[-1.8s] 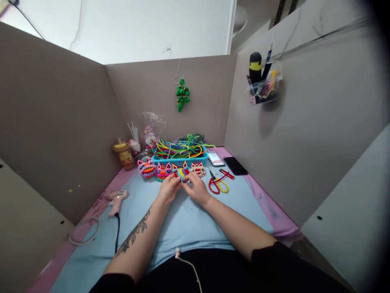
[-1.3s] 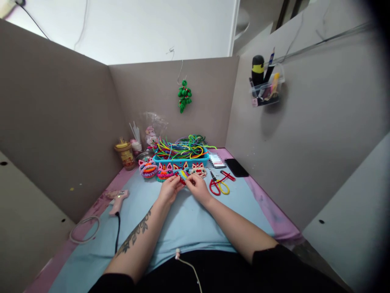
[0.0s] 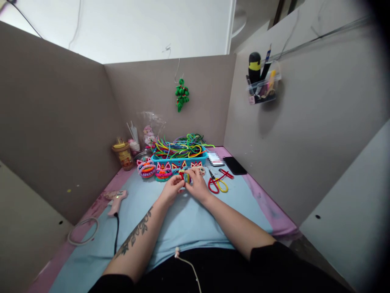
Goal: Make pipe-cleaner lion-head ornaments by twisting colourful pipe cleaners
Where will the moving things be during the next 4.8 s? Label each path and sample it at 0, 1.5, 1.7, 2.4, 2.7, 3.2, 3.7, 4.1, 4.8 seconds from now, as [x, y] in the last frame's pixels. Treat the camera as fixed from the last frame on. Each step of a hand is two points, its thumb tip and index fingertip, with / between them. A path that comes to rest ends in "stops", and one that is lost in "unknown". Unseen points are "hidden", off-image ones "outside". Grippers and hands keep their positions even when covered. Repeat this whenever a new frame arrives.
rainbow coiled pipe-cleaner dome: [185, 177] [183, 179] [183, 178] [183, 183] [185, 185] [183, 186] [183, 189] stops
right hand: [187, 182]/[184, 174] [188, 182]/[187, 180] [187, 181]/[186, 179] [186, 183]/[186, 184] [187, 181]/[186, 180] [187, 182]/[186, 181] stops

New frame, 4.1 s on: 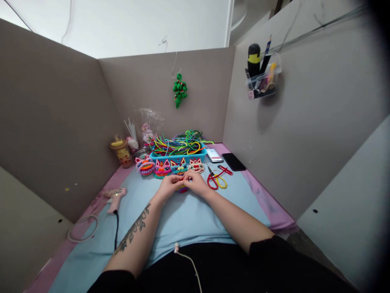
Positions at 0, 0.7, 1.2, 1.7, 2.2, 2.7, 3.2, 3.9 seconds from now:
left hand: [186, 183]/[185, 180] [181, 181]/[179, 178] [179, 180]/[176, 178] [179, 182]/[176, 178] [180, 182]/[177, 179] [183, 181]/[178, 178] [184, 185]/[179, 179] [181, 179]/[175, 175]

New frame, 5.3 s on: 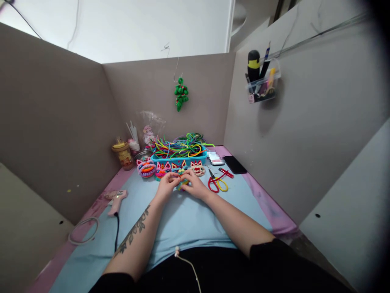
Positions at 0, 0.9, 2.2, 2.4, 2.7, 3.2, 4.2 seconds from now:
rainbow coiled pipe-cleaner dome: [182, 181] [185, 186] [185, 186] [185, 184] [185, 186] [177, 175] [185, 177]
left hand: [181, 179]/[178, 176] [182, 180]/[178, 176] [185, 184]/[181, 178] [182, 181]/[178, 176] [182, 181]/[179, 177] [174, 174]/[173, 168] [180, 177]/[181, 171]
right hand: [182, 186]/[180, 182] [184, 185]/[184, 183] [184, 185]/[185, 185] [188, 176]/[185, 175] [187, 182]/[188, 183] [188, 172]/[186, 168] [190, 172]/[190, 171]

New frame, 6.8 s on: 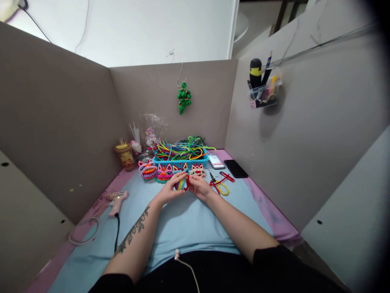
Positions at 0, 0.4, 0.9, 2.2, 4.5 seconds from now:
rainbow coiled pipe-cleaner dome: [182, 184] [182, 186] [180, 187] [179, 190] [178, 191]
left hand: [186, 192]/[187, 175] [182, 187]/[180, 170] [177, 188]/[178, 176] [175, 197]/[178, 187] [165, 174]/[172, 172]
right hand: [188, 179]/[189, 181] [185, 184]/[188, 184] [190, 180]/[192, 176] [189, 190]/[187, 182] [186, 176]/[177, 178]

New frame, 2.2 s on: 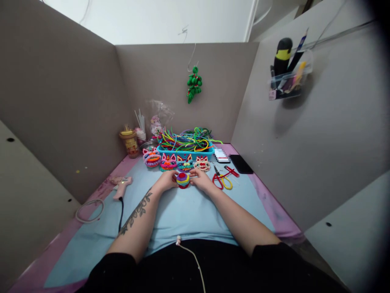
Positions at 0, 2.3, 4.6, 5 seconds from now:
left hand: [178, 187]/[180, 177] [169, 164]/[176, 162] [192, 180]/[192, 183] [157, 160]/[164, 160]
right hand: [191, 181]/[190, 173] [190, 167]/[180, 169] [199, 155]/[198, 156] [211, 144]/[211, 145]

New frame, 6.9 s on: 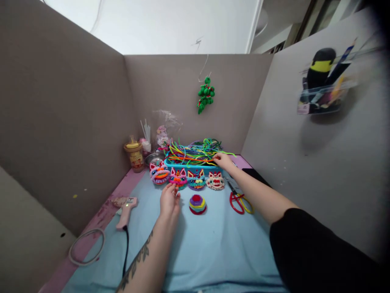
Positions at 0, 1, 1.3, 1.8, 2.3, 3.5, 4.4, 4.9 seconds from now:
red pipe cleaner: hidden [166, 158] [167, 154] [214, 111] [221, 161] [208, 143] hidden hidden
left hand: [176, 185]/[171, 184] [180, 190]/[178, 188] [180, 191]/[178, 188] [183, 189]/[181, 187] [193, 183]/[192, 185] [205, 199]/[204, 188] [204, 203]/[206, 199] unknown
right hand: [214, 160]/[213, 160] [175, 155]/[171, 156] [172, 153]/[171, 154] [206, 110]/[202, 112] [211, 161]/[205, 163] [208, 144]/[205, 146] [162, 143]/[160, 142] [171, 145]/[172, 145]

